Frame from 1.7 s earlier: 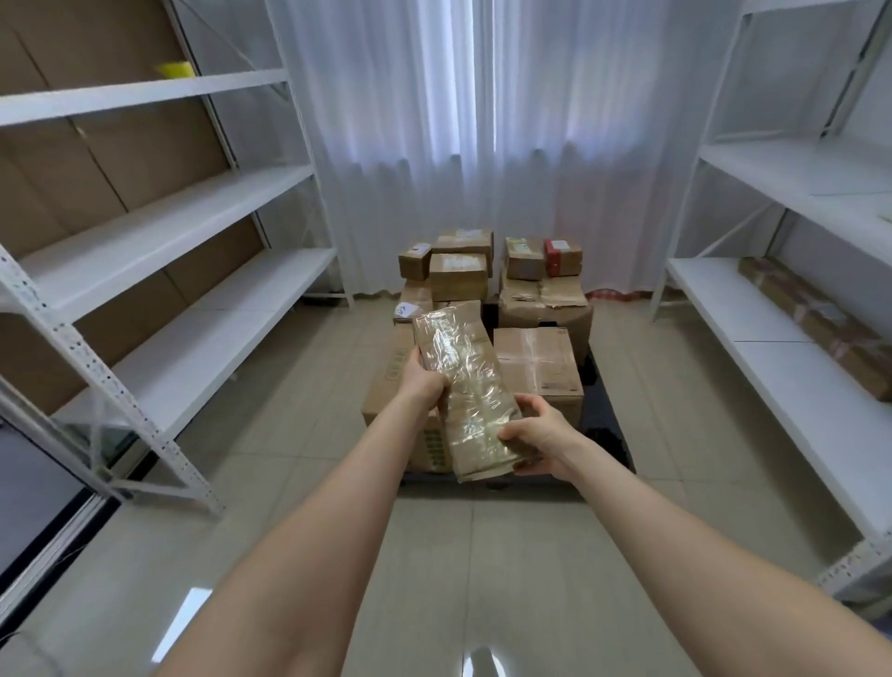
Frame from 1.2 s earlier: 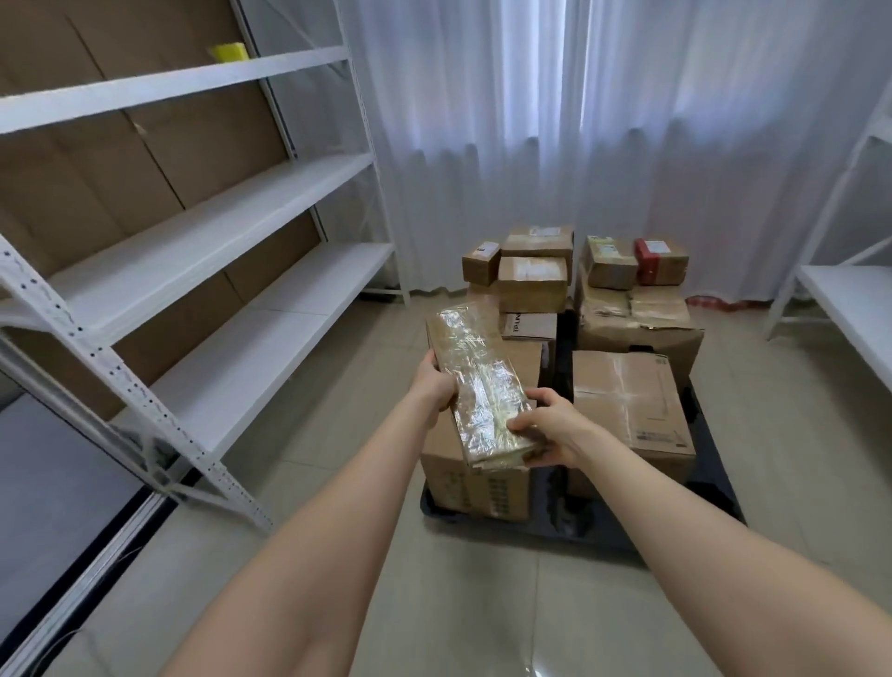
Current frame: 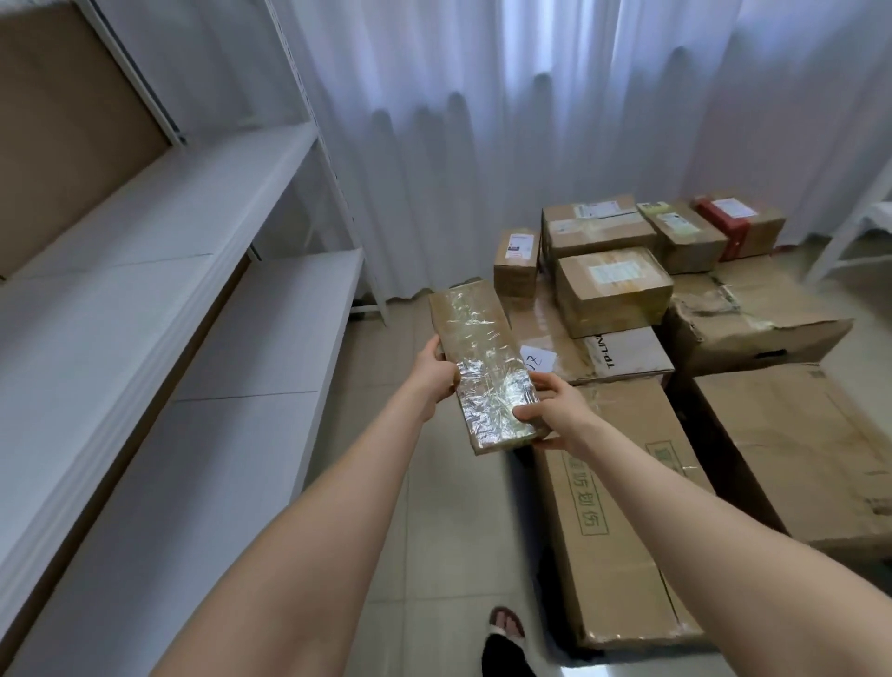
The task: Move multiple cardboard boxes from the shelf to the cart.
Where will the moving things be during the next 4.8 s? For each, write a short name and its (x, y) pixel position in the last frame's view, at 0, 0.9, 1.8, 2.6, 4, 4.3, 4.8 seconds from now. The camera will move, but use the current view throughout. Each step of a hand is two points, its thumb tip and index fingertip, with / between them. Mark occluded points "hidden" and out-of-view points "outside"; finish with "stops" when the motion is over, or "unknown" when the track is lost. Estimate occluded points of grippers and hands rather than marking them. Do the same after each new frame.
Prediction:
narrow cardboard box wrapped in shiny clear tape: (486, 366) (529, 304) (543, 309) stops
left hand: (455, 385)/(442, 332) (515, 289)/(518, 281) (530, 300)/(528, 300) (736, 352)/(741, 326) unknown
right hand: (516, 420)/(521, 381) (537, 315)/(553, 303) (554, 321)/(574, 315) (783, 399)/(842, 385) unknown

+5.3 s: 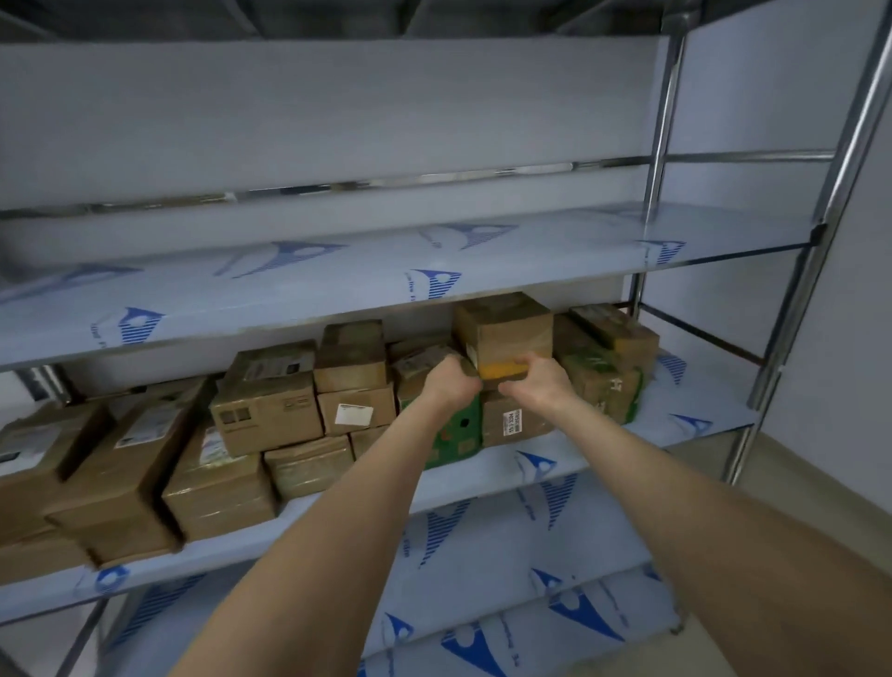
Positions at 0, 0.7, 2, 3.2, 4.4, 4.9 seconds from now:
cardboard box with yellow tape and white 060 label: (503, 332) (513, 338) (530, 389) outside hidden hidden
left hand: (480, 381)/(469, 374) (508, 324)/(486, 329) (514, 362)/(461, 355) unknown
right hand: (499, 384)/(517, 357) (541, 307)/(551, 317) (591, 406)/(573, 379) outside unknown

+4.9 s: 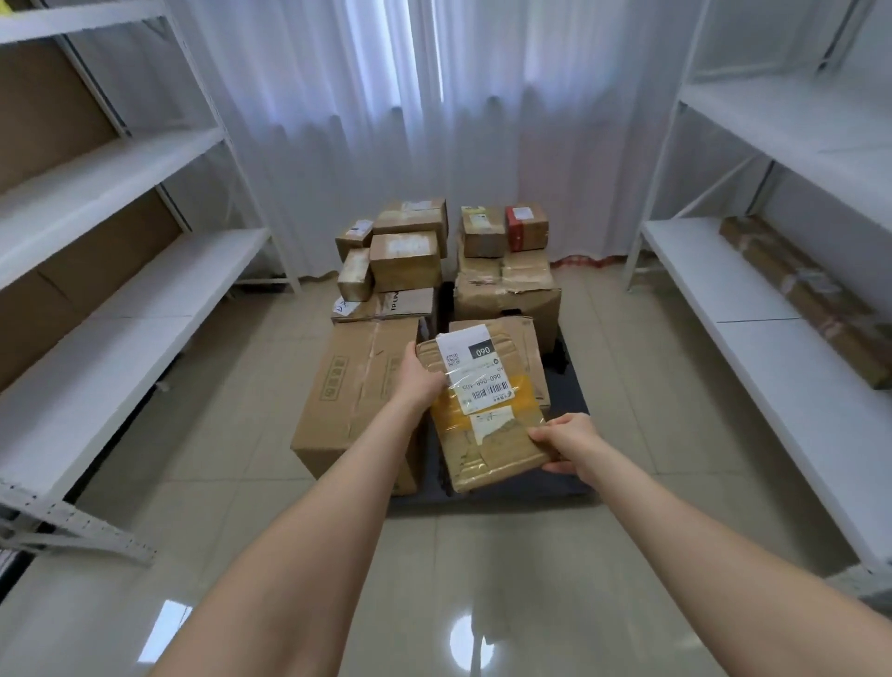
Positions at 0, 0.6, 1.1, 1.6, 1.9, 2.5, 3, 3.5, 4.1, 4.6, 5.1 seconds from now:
cardboard box with yellow tape and white 060 label: (484, 406) (604, 311) (563, 255) (514, 242) (492, 254) (477, 264) (479, 265) (479, 265) (479, 265) (479, 265) hidden
left hand: (455, 372)/(411, 341) (597, 268)/(563, 247) (569, 225)/(543, 210) (522, 217)/(498, 212) (497, 232)/(475, 232) (493, 247)/(478, 251) (515, 219)/(501, 219) (575, 207)/(556, 200) (738, 254)/(715, 233) outside outside
right hand: (527, 431)/(541, 428) (650, 305)/(652, 304) (594, 248)/(598, 249) (537, 237)/(538, 230) (513, 248)/(511, 246) (502, 254)/(501, 256) (529, 212)/(530, 207) (608, 193)/(616, 186) (782, 260)/(799, 247) outside outside

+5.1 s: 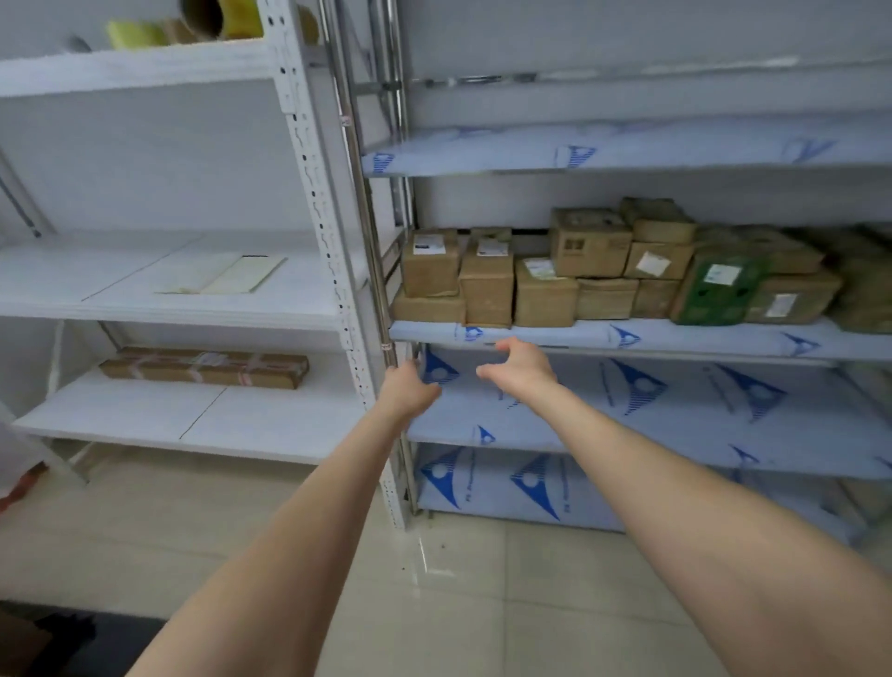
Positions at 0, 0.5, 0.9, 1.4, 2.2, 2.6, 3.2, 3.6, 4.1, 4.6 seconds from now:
long cardboard box with green tree print: (857, 279) (857, 279) (857, 279) (857, 279) (853, 283) (875, 316) (883, 343) (885, 365) (839, 407) (759, 507)
left hand: (436, 388)/(417, 367) (804, 363)/(755, 330) outside outside outside outside outside outside outside (864, 501)/(820, 482)
right hand: (478, 366)/(495, 344) (844, 354)/(850, 331) outside outside outside outside outside outside outside (856, 493)/(796, 457)

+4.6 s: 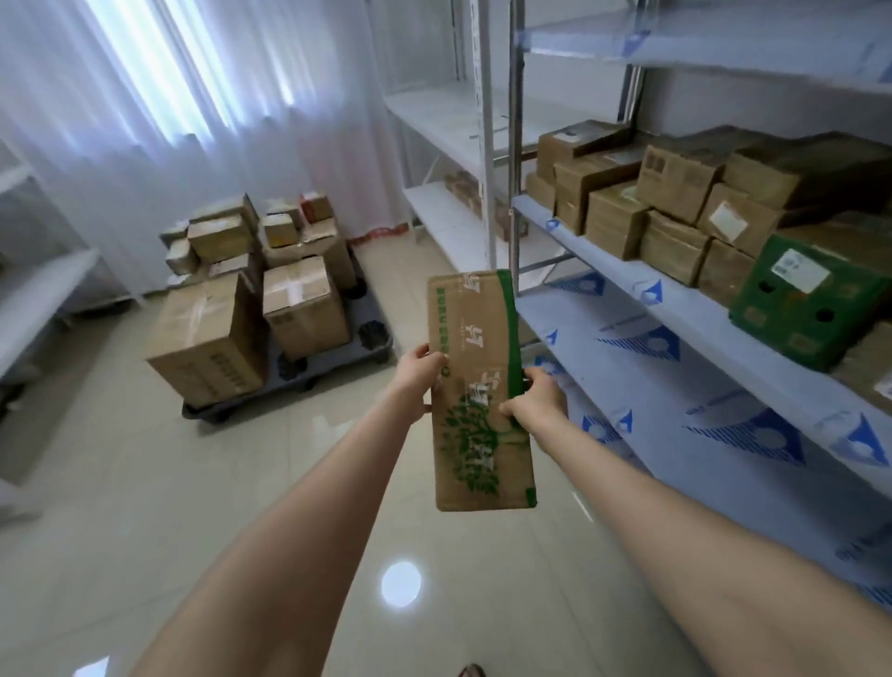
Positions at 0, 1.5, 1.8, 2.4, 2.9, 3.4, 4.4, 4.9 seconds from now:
long cardboard box with green tree print: (479, 391) (339, 258) (335, 249) (322, 229) (321, 223) (321, 234) (313, 227) (312, 226)
left hand: (444, 364)/(451, 347) (302, 220)/(305, 214) (295, 204)/(300, 205) (294, 182)/(295, 182) (297, 174)/(297, 175) (307, 183)/(302, 189) (303, 180)/(298, 186) (318, 157)/(313, 161)
right hand: (499, 409)/(515, 375) (339, 227)/(343, 221) (327, 215)/(333, 212) (321, 192)/(324, 191) (319, 185)/(324, 184) (320, 194)/(325, 196) (311, 180)/(317, 181) (327, 158)/(336, 157)

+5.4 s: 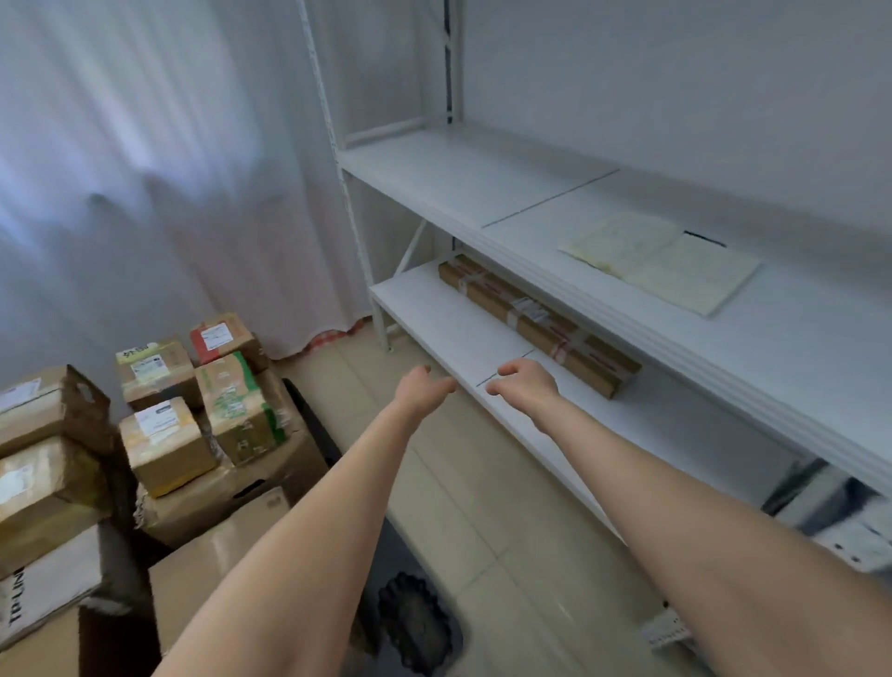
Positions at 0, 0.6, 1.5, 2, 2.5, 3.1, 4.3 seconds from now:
left hand: (452, 384)/(427, 369) outside unknown
right hand: (491, 386)/(500, 369) outside unknown

